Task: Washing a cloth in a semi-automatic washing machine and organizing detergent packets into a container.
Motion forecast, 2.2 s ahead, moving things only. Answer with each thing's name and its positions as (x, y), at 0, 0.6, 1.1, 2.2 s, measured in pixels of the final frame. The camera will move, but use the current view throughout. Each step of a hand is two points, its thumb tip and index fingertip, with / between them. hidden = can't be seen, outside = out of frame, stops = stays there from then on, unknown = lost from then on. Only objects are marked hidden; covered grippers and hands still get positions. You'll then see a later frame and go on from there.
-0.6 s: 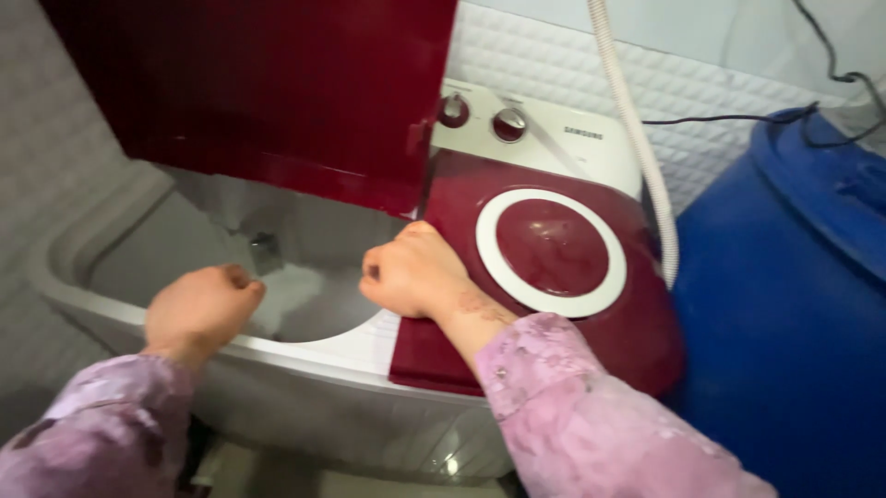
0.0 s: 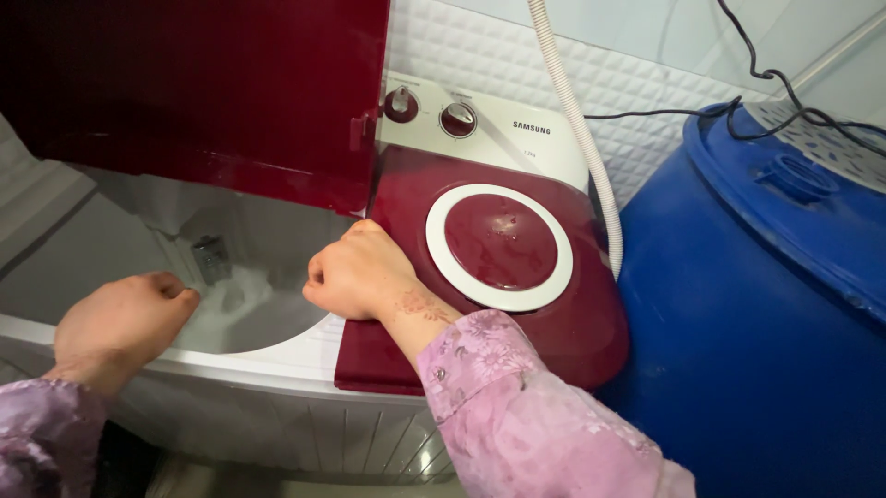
right hand: (311, 288)/(325, 294) (309, 284)/(310, 256) (313, 287)/(328, 292) (312, 285)/(327, 289)

